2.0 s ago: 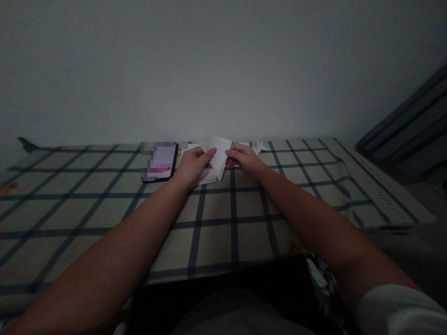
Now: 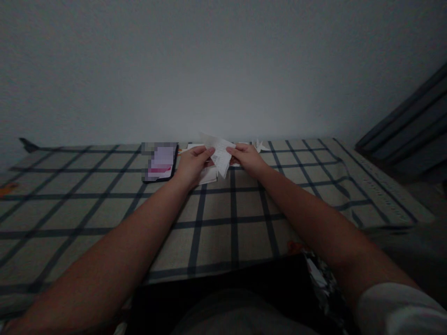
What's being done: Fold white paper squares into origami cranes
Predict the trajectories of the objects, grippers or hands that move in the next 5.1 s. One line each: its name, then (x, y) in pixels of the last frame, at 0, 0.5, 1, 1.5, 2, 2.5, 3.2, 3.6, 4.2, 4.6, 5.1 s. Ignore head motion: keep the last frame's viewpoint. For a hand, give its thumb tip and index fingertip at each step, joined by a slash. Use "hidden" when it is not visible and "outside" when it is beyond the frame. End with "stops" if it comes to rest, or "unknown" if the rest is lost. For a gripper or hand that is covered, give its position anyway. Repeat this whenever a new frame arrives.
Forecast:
folded white printed paper square: (221, 154) (221, 155) (220, 156) (218, 157) (222, 156) (222, 152) (225, 145) (228, 141) (231, 139) (222, 146) (220, 149)
left hand: (218, 149)/(213, 155) (210, 143)/(207, 148) (203, 140)/(199, 144) (196, 140)/(197, 142) (221, 153)/(217, 160) (220, 154)/(216, 159) (226, 160)/(222, 166) (226, 160)/(222, 163) (227, 166)/(223, 160) (223, 155)/(221, 157) (218, 150)/(217, 154)
right hand: (224, 148)/(228, 155) (223, 153)/(226, 159) (223, 154)/(228, 161) (225, 155)/(229, 161) (225, 151)/(229, 157) (226, 146)/(231, 154) (231, 141)/(233, 149) (234, 137)/(235, 146) (236, 135)/(237, 144) (227, 143)/(231, 152) (224, 145)/(227, 153)

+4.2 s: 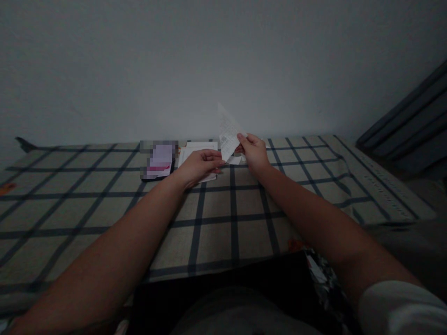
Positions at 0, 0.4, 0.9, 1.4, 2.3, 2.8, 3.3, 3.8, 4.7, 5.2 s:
folded white printed paper square: (230, 136) (220, 143) (219, 147) (212, 144) (226, 156) (227, 160) (229, 156) (229, 155) (227, 153) (218, 151)
left hand: (226, 163)/(222, 158) (222, 152)/(220, 155) (217, 147)/(215, 151) (210, 149)/(212, 147) (223, 161)/(221, 164) (222, 162)/(220, 168) (225, 157)/(222, 163) (225, 157)/(222, 161) (225, 154)/(221, 159) (212, 145)/(209, 146)
right hand: (235, 132)/(236, 142) (225, 140)/(230, 150) (222, 143)/(226, 150) (222, 153)/(220, 149) (225, 143)/(225, 145) (224, 144)/(226, 147) (228, 138)/(228, 141) (229, 136)/(230, 141) (229, 136)/(229, 139) (230, 138)/(232, 142)

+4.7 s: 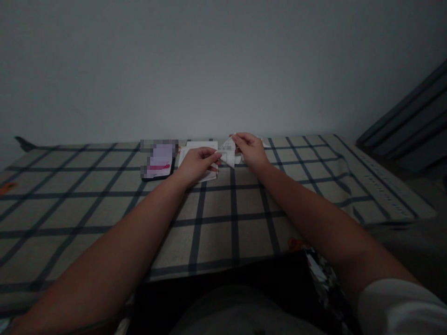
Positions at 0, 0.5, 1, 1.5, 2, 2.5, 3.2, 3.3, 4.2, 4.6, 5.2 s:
folded white printed paper square: (228, 153) (219, 150) (217, 151) (217, 151) (217, 152) (216, 153) (215, 151) (215, 151) (215, 154) stops
left hand: (226, 154)/(222, 158) (213, 145)/(210, 145) (219, 151)/(217, 151) (219, 153)/(218, 153) (222, 157)/(221, 157) (220, 155)/(216, 157) (207, 142)/(206, 146) (207, 142)/(206, 145) (215, 149)/(213, 148) (216, 151)/(215, 148) (218, 154)/(217, 153)
right hand: (230, 135)/(230, 139) (231, 137)/(232, 141) (222, 150)/(221, 150) (221, 153)/(221, 152) (221, 155)/(222, 154) (219, 154)/(218, 149) (225, 146)/(225, 146) (225, 146)/(225, 146) (223, 147)/(223, 147) (225, 148)/(223, 148) (220, 153)/(221, 154)

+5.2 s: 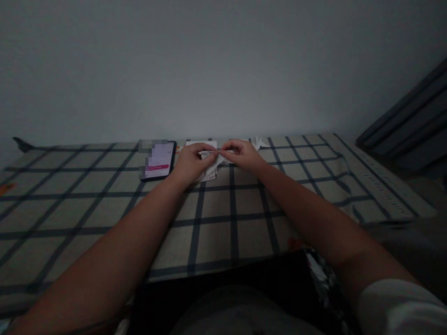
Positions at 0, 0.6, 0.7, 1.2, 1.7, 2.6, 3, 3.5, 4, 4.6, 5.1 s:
folded white printed paper square: (216, 157) (216, 157) (216, 158) (217, 157) (218, 157) (225, 150) (226, 147) (221, 157) (218, 150) (214, 148) (215, 146)
left hand: (218, 154)/(216, 153) (215, 152)/(214, 152) (217, 152)/(215, 152) (217, 150)/(215, 151) (219, 152)/(215, 160) (223, 155)/(221, 165) (220, 153)/(220, 159) (221, 153)/(220, 158) (209, 149)/(214, 143) (207, 139)/(202, 151) (209, 140)/(206, 153)
right hand: (220, 153)/(221, 154) (225, 149)/(224, 150) (222, 152)/(222, 153) (223, 151)/(224, 154) (223, 149)/(226, 151) (226, 144)/(229, 146) (231, 139)/(232, 142) (222, 149)/(223, 150) (223, 148)/(225, 155) (225, 146)/(229, 155) (226, 141)/(227, 151)

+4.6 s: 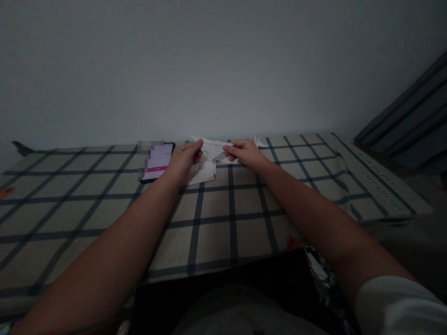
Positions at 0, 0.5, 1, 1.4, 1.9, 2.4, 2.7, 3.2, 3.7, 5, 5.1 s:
left hand: (205, 141)/(200, 152) (207, 141)/(204, 154) (213, 148)/(207, 158) (217, 150)/(214, 157) (218, 155)/(216, 162) (220, 157)/(217, 164) (213, 151)/(208, 163) (223, 162)/(216, 142) (201, 137)/(198, 148) (212, 148)/(203, 146) (211, 148)/(199, 145)
right hand: (222, 147)/(227, 155) (224, 142)/(225, 151) (225, 141)/(227, 149) (222, 147)/(225, 150) (223, 143)/(228, 145) (222, 144)/(228, 147) (222, 145)/(223, 150) (220, 147)/(230, 155) (219, 151)/(229, 158) (222, 146)/(224, 151) (221, 145)/(227, 152)

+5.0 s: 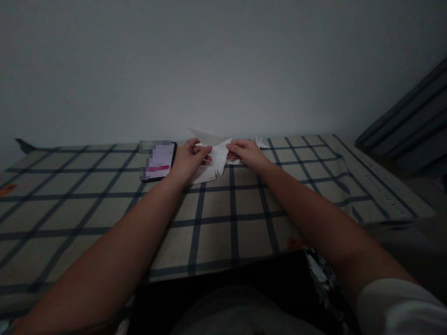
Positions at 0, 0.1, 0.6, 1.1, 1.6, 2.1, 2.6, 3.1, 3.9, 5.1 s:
folded white printed paper square: (216, 149) (217, 149) (222, 156) (213, 145) (214, 140) (219, 140) (212, 134) (214, 134) (219, 151) (221, 152)
left hand: (214, 148)/(204, 146) (212, 148)/(201, 144) (225, 160)/(220, 145) (205, 150)/(203, 140) (201, 137)/(196, 143) (203, 141)/(200, 141) (186, 135)/(195, 134) (187, 130)/(198, 139) (218, 154)/(214, 149) (201, 135)/(201, 145)
right hand: (224, 146)/(226, 151) (223, 145)/(228, 152) (217, 149)/(226, 155) (226, 140)/(233, 146) (233, 141)/(234, 145) (233, 137)/(236, 141) (235, 147)/(225, 144) (227, 144)/(229, 149) (224, 144)/(226, 146) (225, 142)/(231, 148)

